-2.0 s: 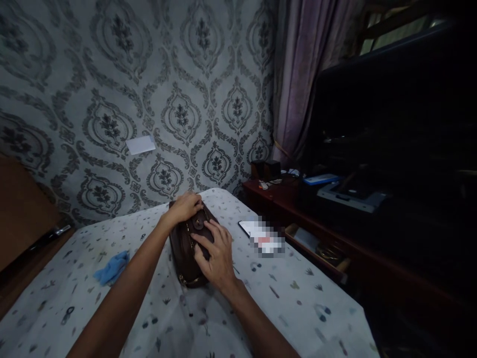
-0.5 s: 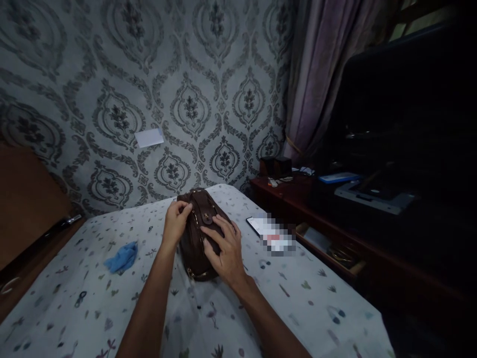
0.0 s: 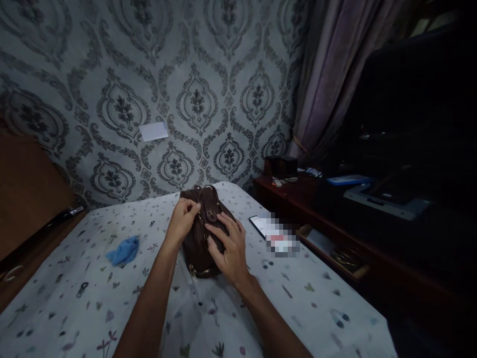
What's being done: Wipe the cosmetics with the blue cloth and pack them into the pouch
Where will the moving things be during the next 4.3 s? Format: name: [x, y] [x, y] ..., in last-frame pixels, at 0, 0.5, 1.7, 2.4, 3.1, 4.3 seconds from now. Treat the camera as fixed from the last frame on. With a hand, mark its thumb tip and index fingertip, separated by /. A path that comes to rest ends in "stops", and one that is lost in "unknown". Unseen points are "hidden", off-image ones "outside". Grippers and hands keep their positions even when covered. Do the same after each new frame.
left hand: [198, 204]/[197, 211] [211, 223]/[213, 219] [209, 238]/[217, 231] [213, 253]/[225, 246] stops
right hand: [214, 236]/[205, 226] [224, 233]/[221, 214] [223, 241]/[236, 222] [235, 240]/[235, 218] [216, 197]/[220, 200] [227, 235]/[230, 215]

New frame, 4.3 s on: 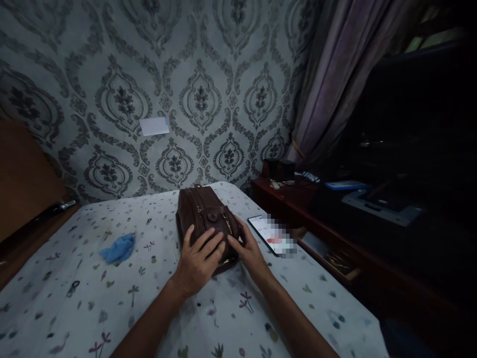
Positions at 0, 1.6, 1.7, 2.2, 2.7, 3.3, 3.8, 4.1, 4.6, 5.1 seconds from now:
left hand: [216, 251]/[226, 245] [202, 208]/[195, 216] [203, 210]/[196, 218] [222, 207]/[220, 206] [224, 207]/[219, 207] [203, 215]/[203, 212] [200, 210]/[195, 218] [203, 213]/[197, 221] [203, 227]/[204, 229] [201, 236]/[198, 217]
right hand: [229, 235]/[231, 215] [227, 239]/[233, 215] [227, 239]/[233, 215] [227, 241]/[233, 215] [224, 239]/[234, 216] [226, 240]/[241, 217] [229, 247]/[213, 237] stops

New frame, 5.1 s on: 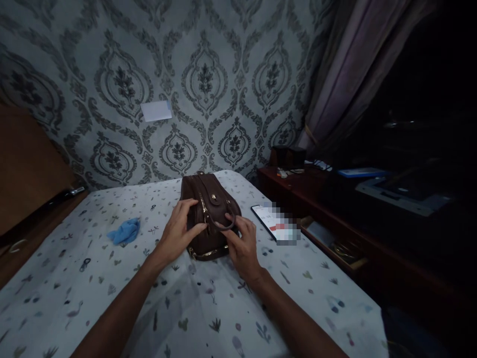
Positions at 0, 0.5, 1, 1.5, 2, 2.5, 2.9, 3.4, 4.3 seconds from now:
left hand: [202, 221]/[200, 202] [216, 254]/[230, 240] [216, 248]/[230, 231] [218, 247]/[229, 230] [218, 247]/[230, 231] [217, 248]/[229, 231] [218, 247]/[230, 231] [218, 247]/[230, 231] [203, 205]/[206, 210]
right hand: [229, 232]/[214, 221] [231, 229]/[232, 218] [236, 223]/[233, 208] [235, 189]/[228, 189] [235, 191]/[233, 200] [237, 201]/[235, 206] [239, 199]/[238, 212] [228, 218]/[235, 200] [225, 227]/[233, 201]

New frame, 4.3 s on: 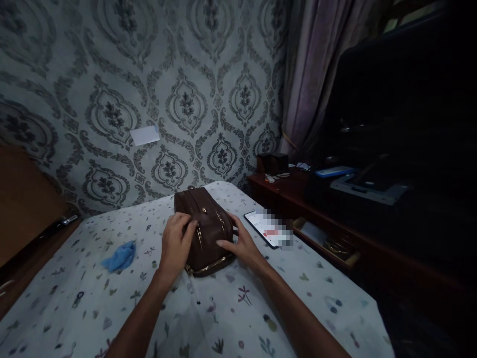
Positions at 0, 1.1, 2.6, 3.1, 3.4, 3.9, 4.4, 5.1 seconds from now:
left hand: [193, 220]/[197, 224] [220, 223]/[223, 223] [191, 231]/[198, 230] [191, 237]/[197, 230] [193, 236]/[198, 229] [195, 229]/[195, 239] [197, 232]/[199, 234] [222, 224]/[223, 227]

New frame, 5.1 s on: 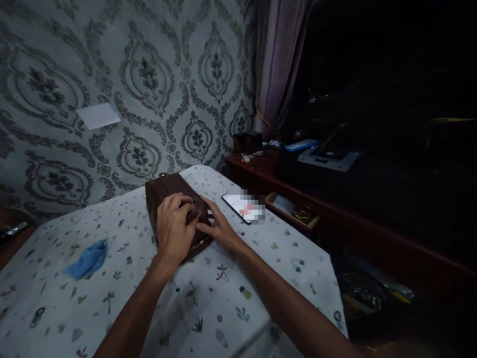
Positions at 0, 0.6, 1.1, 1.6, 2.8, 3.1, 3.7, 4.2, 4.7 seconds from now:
left hand: [195, 210]/[197, 212] [197, 216]/[199, 222] [168, 224]/[168, 220] [166, 232]/[169, 223] [164, 229]/[168, 234] [174, 230]/[179, 221] [195, 225]/[203, 224] [180, 233]/[185, 222] [166, 241]/[175, 234]
right hand: [194, 225]/[198, 195] [195, 224]/[199, 195] [194, 224]/[198, 196] [187, 232]/[199, 195] unknown

